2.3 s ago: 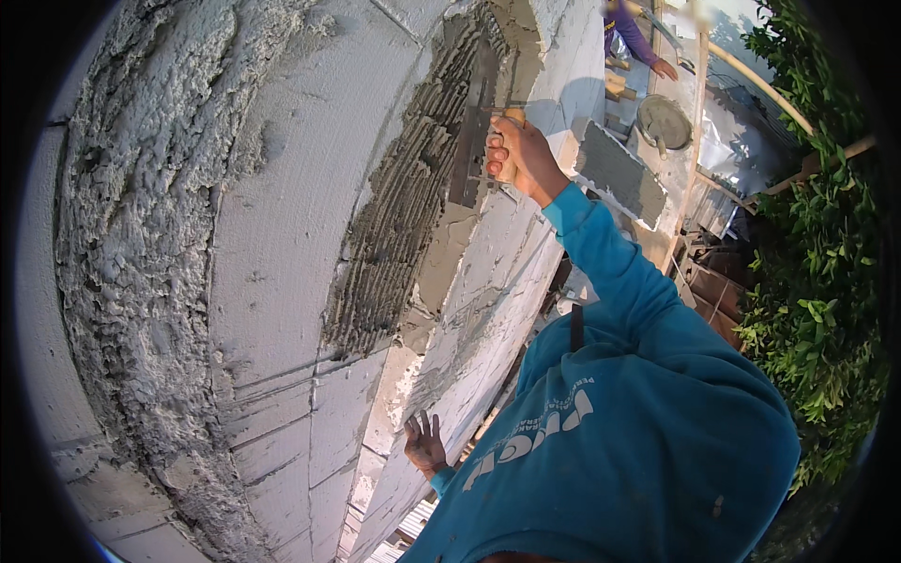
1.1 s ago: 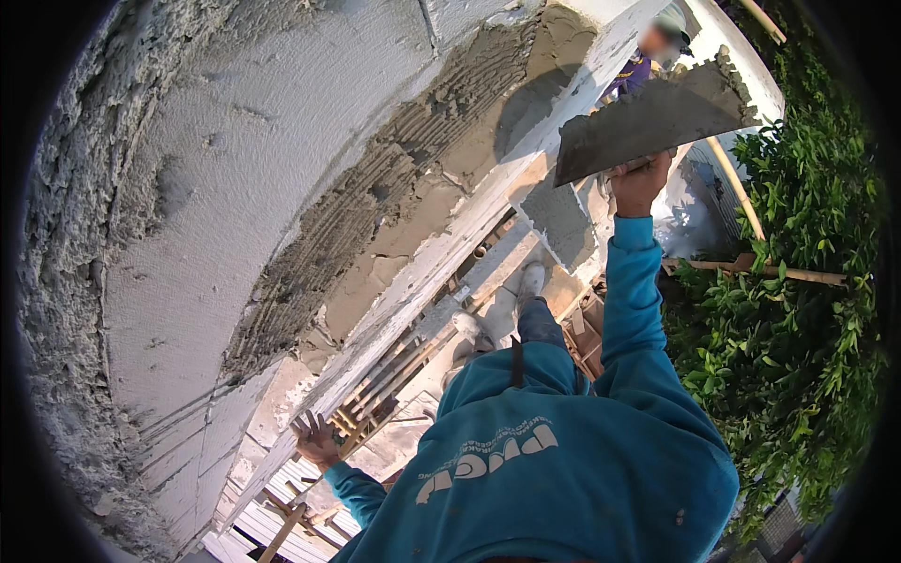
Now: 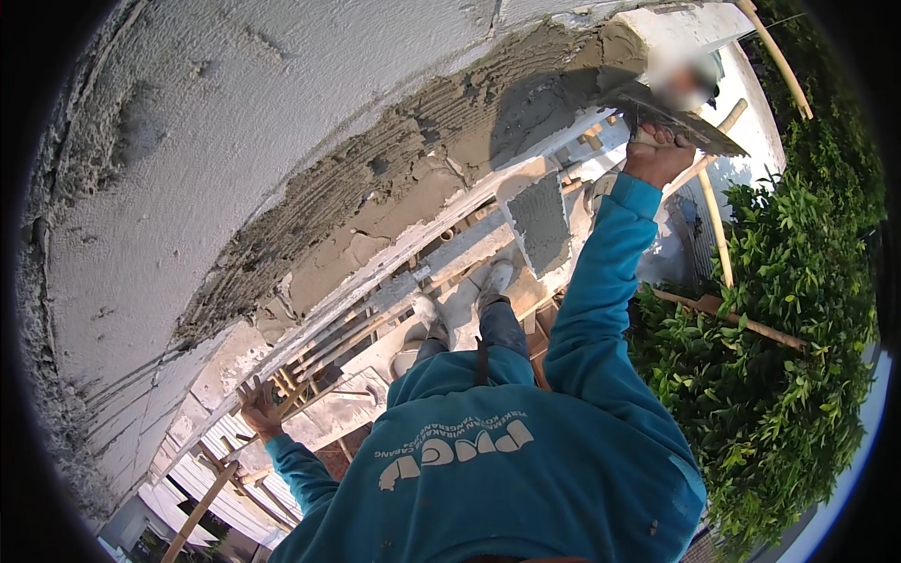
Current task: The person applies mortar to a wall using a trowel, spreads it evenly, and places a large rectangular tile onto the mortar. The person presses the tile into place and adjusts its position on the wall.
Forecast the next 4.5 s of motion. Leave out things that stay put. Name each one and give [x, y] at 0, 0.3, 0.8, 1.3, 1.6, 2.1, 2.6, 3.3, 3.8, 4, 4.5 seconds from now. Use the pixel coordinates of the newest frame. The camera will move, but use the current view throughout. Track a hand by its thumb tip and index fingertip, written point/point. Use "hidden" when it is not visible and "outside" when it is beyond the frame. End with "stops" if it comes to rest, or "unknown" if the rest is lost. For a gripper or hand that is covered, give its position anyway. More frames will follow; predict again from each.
notched steel trowel: [673, 120] [726, 194] [616, 272] [608, 234] [612, 200] [615, 216] stops
large white rectangular tile block: [538, 220] [538, 220] [538, 220] [538, 220] [538, 220] [534, 214] [507, 220] [513, 237] [506, 239] [502, 249] [537, 319]
left hand: [253, 396]/[237, 387] [253, 392]/[238, 382] [242, 393]/[233, 385] [408, 290]/[387, 278] [482, 231]/[461, 213] [496, 201]/[481, 195] [492, 202]/[488, 199] [543, 226]/[518, 200] [531, 229]/[516, 202] [518, 242]/[499, 215] [491, 290]/[469, 267]
right hand: [684, 134]/[674, 131] [729, 204]/[715, 204] [602, 279]/[607, 279] [608, 239]/[616, 241] [610, 214]/[621, 211] [602, 274]/[604, 275] [529, 274]/[516, 257] [540, 282]/[536, 271] [540, 283]/[535, 272] [545, 289]/[536, 282] [620, 370]/[611, 358]

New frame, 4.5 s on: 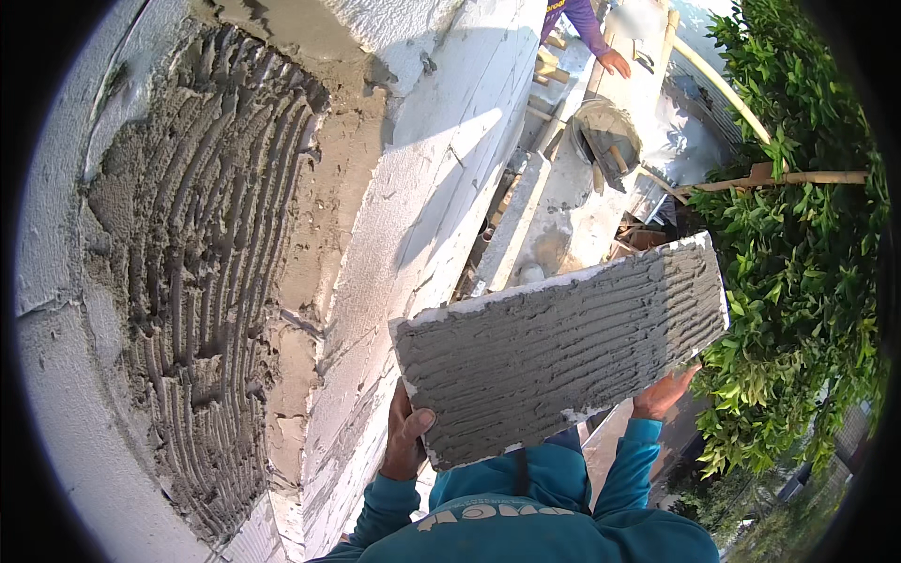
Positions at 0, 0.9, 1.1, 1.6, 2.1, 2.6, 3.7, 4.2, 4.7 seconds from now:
large white rectangular tile block: [563, 352] [504, 395] [478, 411] [354, 442] [239, 417] [246, 404] [235, 403] [245, 437] [256, 407]
left hand: [431, 415]/[425, 367] [335, 532]/[346, 506] [329, 552]/[340, 522] [299, 556]/[295, 528] [246, 544]/[254, 513] [260, 534]/[279, 508] [241, 537]/[236, 506] [251, 547]/[247, 514] [269, 536]/[260, 508]
right hand: [694, 359]/[680, 341] [661, 318]/[637, 294] [637, 294]/[607, 268] [561, 26]/outside [365, 36]/[346, 50] [355, 89]/[387, 70] [278, 286]/[339, 171] [264, 393]/[319, 250] [252, 342]/[281, 226]

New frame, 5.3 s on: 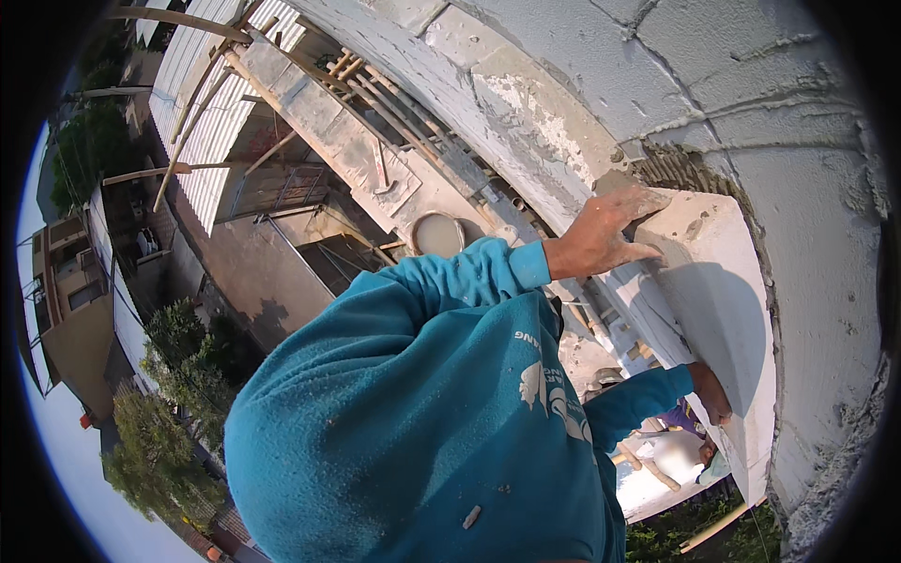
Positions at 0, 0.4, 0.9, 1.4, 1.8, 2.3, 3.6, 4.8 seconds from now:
large white rectangular tile block: [711, 310] [734, 310] [685, 288] hidden hidden hidden [713, 311] [723, 314]
red claw hammer: [383, 169] [383, 169] [383, 169] [383, 169] [382, 186] [389, 177] [630, 401] [664, 430]
left hand: [653, 260]/[662, 202] [666, 273]/[669, 216] [644, 239]/[645, 206] [417, 207]/[413, 207] [395, 193]/[389, 192] [396, 186]/[392, 188] [639, 232]/[648, 191] [638, 223]/[645, 196]
right hand: [722, 411]/[726, 417] [737, 396]/[742, 403] [615, 317]/[620, 314] [570, 290]/[575, 288] [565, 266]/[570, 262] [551, 267]/[554, 268] [593, 388]/[596, 389] [653, 382]/[650, 384]

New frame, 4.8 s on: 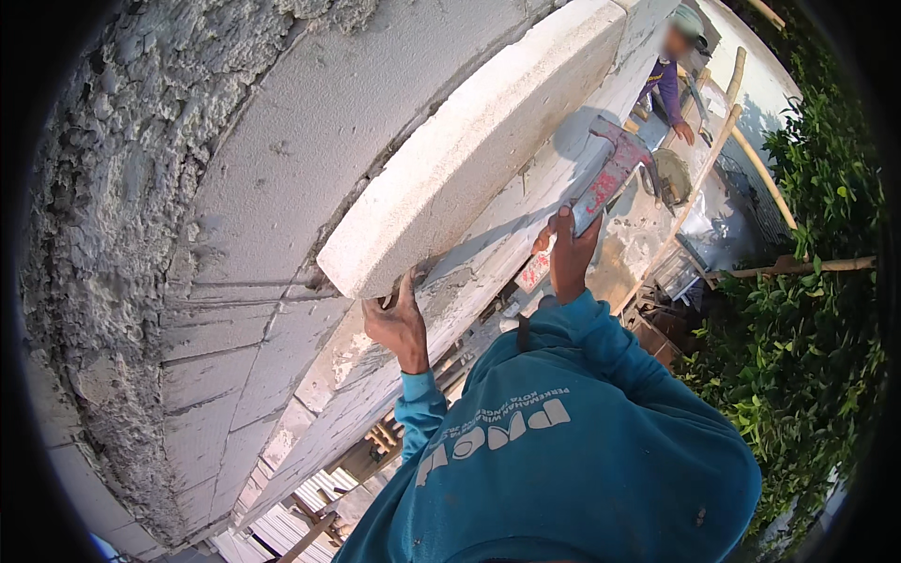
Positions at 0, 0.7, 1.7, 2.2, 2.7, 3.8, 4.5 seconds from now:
large white rectangular tile block: [472, 148] [455, 181] [439, 183] [428, 209] [414, 234] [428, 219] [449, 172]
red claw hammer: [602, 183] [520, 212] [438, 294] [322, 218] [272, 351] [323, 318] [431, 305]
left hand: [407, 278]/[383, 278] [400, 285]/[385, 295] [413, 286]/[386, 279] [434, 260]/[456, 254] [405, 252]/[426, 220] [411, 248]/[437, 219] [416, 258]/[447, 247]
right hand: [561, 208]/[570, 206] [514, 221]/[515, 226] [546, 223]/[540, 215] [436, 230]/[386, 190] [281, 348]/[264, 369] [300, 282]/[294, 306] [570, 231]/[566, 207]

